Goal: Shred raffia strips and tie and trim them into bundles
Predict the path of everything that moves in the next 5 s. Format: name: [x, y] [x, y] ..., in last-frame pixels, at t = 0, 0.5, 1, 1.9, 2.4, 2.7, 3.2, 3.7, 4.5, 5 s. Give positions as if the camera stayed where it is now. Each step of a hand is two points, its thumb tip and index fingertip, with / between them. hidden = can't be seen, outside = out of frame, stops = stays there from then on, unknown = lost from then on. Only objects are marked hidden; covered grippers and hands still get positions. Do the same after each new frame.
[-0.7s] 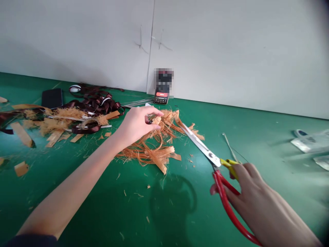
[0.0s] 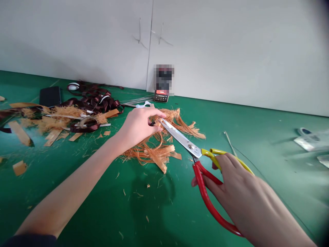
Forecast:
red and yellow scissors: [198, 154] [199, 154] [199, 154] [198, 153] [199, 156] [230, 159] [221, 166] stops
shredded orange raffia bundle: [168, 117] [168, 118] [167, 117] [167, 118] [167, 118] [165, 118] [166, 120] [165, 119] [168, 126] [165, 125]
left hand: [160, 129]/[165, 118] [161, 129]/[165, 119] [160, 128]/[163, 118] [160, 128]/[164, 120] [159, 129]/[164, 116] [158, 127]/[161, 114] [162, 133]/[162, 116] [163, 120]/[163, 117] [162, 128]/[164, 129] [157, 133]/[168, 127]
right hand: [205, 171]/[212, 174] [208, 172]/[217, 169] [211, 170]/[221, 170] [211, 168]/[220, 172] [213, 171]/[220, 178] [222, 170]/[233, 184] [198, 151]/[203, 143] [165, 125]/[172, 122] [164, 137]/[172, 128] [165, 136]/[168, 129]

